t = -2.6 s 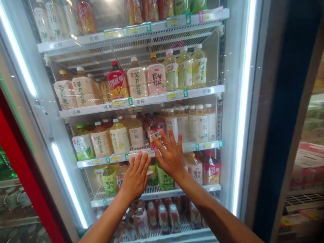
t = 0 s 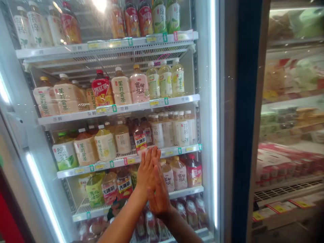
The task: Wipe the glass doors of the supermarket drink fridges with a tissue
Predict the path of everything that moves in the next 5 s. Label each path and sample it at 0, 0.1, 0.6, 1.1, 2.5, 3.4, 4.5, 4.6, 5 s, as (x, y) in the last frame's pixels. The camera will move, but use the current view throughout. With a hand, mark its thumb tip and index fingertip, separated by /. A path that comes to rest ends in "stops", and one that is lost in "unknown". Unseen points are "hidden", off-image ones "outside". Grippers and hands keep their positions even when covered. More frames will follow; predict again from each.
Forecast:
white tissue: (148, 153) (153, 134) (144, 147) (164, 134) (118, 149) (131, 168) (186, 123) (191, 129) (214, 127)
left hand: (157, 162)/(161, 149) (162, 149)/(164, 135) (146, 160)/(146, 149) (141, 159)/(146, 143) (109, 167)/(101, 155) (106, 170)/(97, 158) (166, 151)/(164, 135) (171, 151)/(170, 135) (182, 145)/(183, 129)
right hand: (150, 179)/(157, 159) (156, 172)/(164, 151) (144, 177)/(149, 152) (154, 144)/(156, 132) (112, 155)/(109, 140) (127, 168)/(123, 155) (177, 131)/(185, 116) (182, 136)/(190, 122) (203, 134)/(212, 119)

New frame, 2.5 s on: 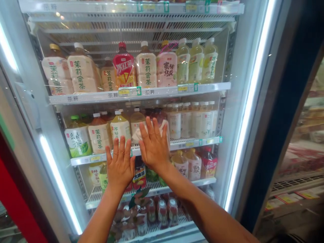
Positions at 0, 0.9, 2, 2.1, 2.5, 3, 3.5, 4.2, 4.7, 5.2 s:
white tissue: (151, 134) (161, 156) (229, 108) (233, 116) (258, 115) (258, 133) (214, 131) (147, 123) (128, 156) (153, 172)
left hand: (134, 155)/(130, 140) (129, 157)/(125, 144) (200, 139)/(207, 120) (206, 139)/(214, 120) (219, 134)/(229, 114) (217, 135)/(229, 116) (180, 140)/(186, 121) (126, 150)/(119, 132) (109, 162)/(100, 147) (137, 176)/(135, 162)
right hand: (140, 142)/(143, 123) (153, 156)/(154, 142) (214, 118)/(233, 99) (218, 124)/(236, 107) (240, 123)/(258, 106) (240, 136)/(260, 121) (194, 132)/(212, 113) (127, 134)/(128, 111) (114, 163)/(106, 146) (143, 172)/(142, 158)

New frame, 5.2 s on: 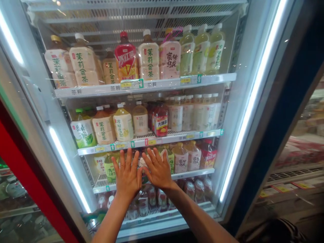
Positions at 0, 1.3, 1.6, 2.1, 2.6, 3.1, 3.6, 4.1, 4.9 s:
white tissue: (154, 161) (232, 127) (233, 141) (240, 129) (213, 129) (168, 137) (125, 157) (106, 160) (125, 143)
left hand: (139, 165)/(137, 151) (196, 157)/(202, 143) (196, 155)/(202, 143) (195, 156)/(200, 144) (195, 160)/(199, 145) (152, 156)/(152, 142) (108, 162)/(101, 150) (85, 172)/(71, 160) (112, 159)/(101, 143)
right hand: (145, 161)/(144, 148) (216, 137)/(231, 123) (224, 142)/(238, 130) (225, 136)/(242, 122) (201, 136)/(213, 123) (159, 144)/(164, 130) (120, 161)/(107, 152) (94, 165)/(92, 162) (119, 163)/(105, 149)

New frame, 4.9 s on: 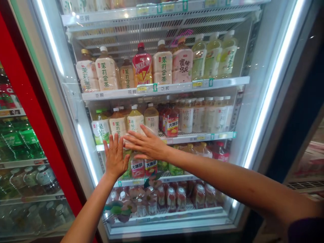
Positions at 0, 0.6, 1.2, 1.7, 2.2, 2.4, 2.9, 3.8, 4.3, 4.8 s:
white tissue: (141, 140) (200, 124) (249, 110) (264, 114) (214, 142) (201, 134) (165, 141) (209, 140) (237, 152) (239, 151)
left hand: (130, 153)/(122, 138) (186, 134)/(188, 114) (203, 131)/(213, 111) (203, 131)/(212, 112) (186, 141)/(192, 126) (171, 150)/(175, 136) (147, 155)/(146, 142) (178, 153)/(182, 139) (201, 149)/(211, 136) (200, 151)/(208, 137)
right hand: (134, 158)/(123, 144) (187, 138)/(187, 118) (224, 123)/(244, 103) (238, 123)/(259, 104) (196, 141)/(207, 127) (182, 142)/(193, 128) (152, 154)/(156, 140) (190, 151)/(200, 136) (222, 156)/(233, 141) (219, 149)/(236, 135)

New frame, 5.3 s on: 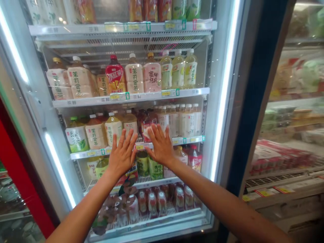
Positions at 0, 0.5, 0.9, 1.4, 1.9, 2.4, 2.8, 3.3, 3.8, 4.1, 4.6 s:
white tissue: (158, 137) (126, 124) (118, 110) (81, 112) (108, 111) (161, 111) (163, 118) (186, 113) (217, 112) (207, 124) (173, 123)
left hand: (137, 148)/(138, 133) (106, 148)/(97, 134) (98, 148)/(88, 133) (86, 145)/(69, 130) (103, 137)/(88, 120) (144, 128)/(139, 109) (141, 128)/(139, 112) stops
right hand: (145, 145)/(149, 127) (113, 146)/(109, 125) (104, 134)/(97, 114) (74, 132)/(61, 114) (102, 130)/(88, 114) (147, 120)/(145, 102) (147, 125)/(152, 105) (170, 120)/(178, 102) (199, 119)/(210, 102) (193, 125)/(204, 109) (158, 131)/(165, 114)

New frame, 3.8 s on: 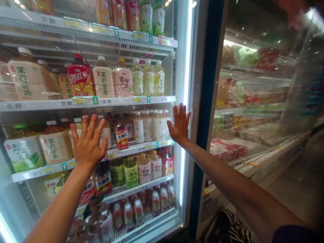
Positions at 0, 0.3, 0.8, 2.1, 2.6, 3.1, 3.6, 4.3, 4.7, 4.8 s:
white tissue: (179, 119) (172, 131) (141, 131) (127, 163) (138, 157) (152, 154) (165, 146) (150, 162) (127, 162) (122, 168)
left hand: (108, 137)/(104, 120) (107, 137)/(104, 120) (108, 137)/(105, 120) (101, 166)/(99, 154) stops
right hand: (166, 126)/(173, 111) (162, 131)/(169, 117) (129, 138)/(133, 122) (118, 165)/(118, 153) (128, 164)/(128, 152) (141, 161)/(142, 149) (154, 154)/(158, 143) (139, 164)/(143, 152) (117, 167)/(118, 153) (111, 172)/(111, 159)

